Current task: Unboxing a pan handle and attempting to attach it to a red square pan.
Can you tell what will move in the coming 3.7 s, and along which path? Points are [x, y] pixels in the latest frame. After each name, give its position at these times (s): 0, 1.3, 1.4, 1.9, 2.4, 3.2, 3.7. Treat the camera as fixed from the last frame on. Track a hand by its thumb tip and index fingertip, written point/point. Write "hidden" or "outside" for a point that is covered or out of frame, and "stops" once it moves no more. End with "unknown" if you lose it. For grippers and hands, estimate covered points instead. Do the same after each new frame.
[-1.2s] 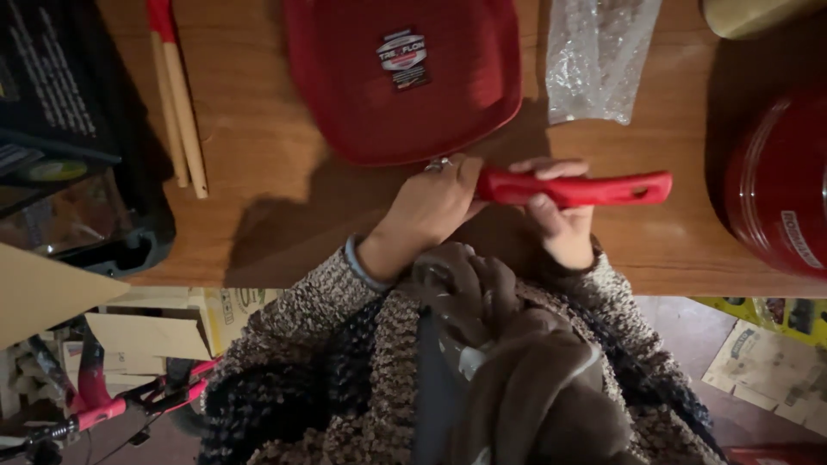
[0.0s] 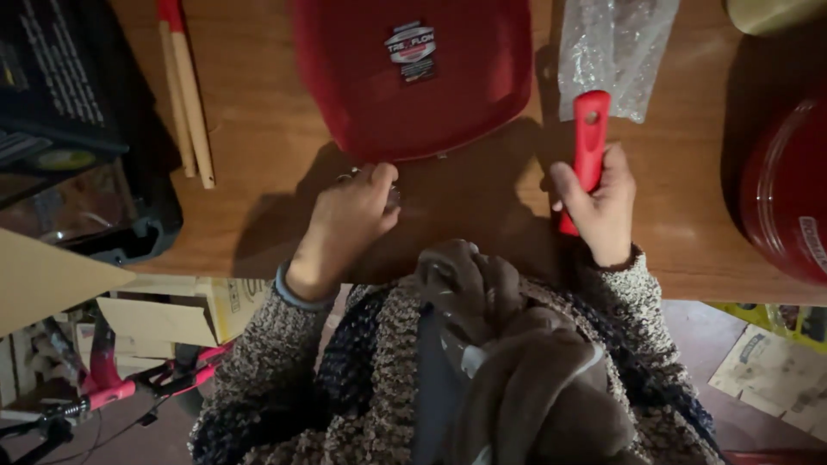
red square grill pan: [413, 54] [411, 54] [410, 54] [411, 50] [428, 46] [425, 48] [421, 50]
red pan handle: [584, 161] [555, 165] [555, 164] [613, 153] [580, 161] [565, 164] [548, 173]
left hand: [398, 206]/[391, 177] [425, 146]/[431, 137] [428, 147]/[432, 138] [435, 145]/[432, 139] [476, 127]/[475, 112] [471, 128]/[480, 110] [475, 130]/[488, 108]
right hand: [566, 164]/[582, 157] [528, 186]/[532, 137] [523, 190]/[523, 144] [561, 175]/[595, 151] [608, 154]/[615, 149] [589, 169]/[591, 154] [544, 175]/[571, 169]

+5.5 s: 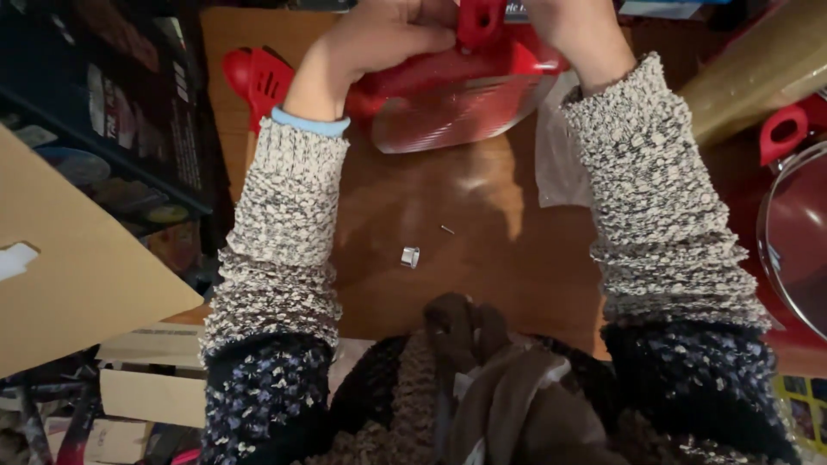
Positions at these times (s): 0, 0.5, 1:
red square grill pan: [455, 88] [467, 77] [469, 70]
left hand: [450, 45]/[476, 24] [466, 0]/outside outside

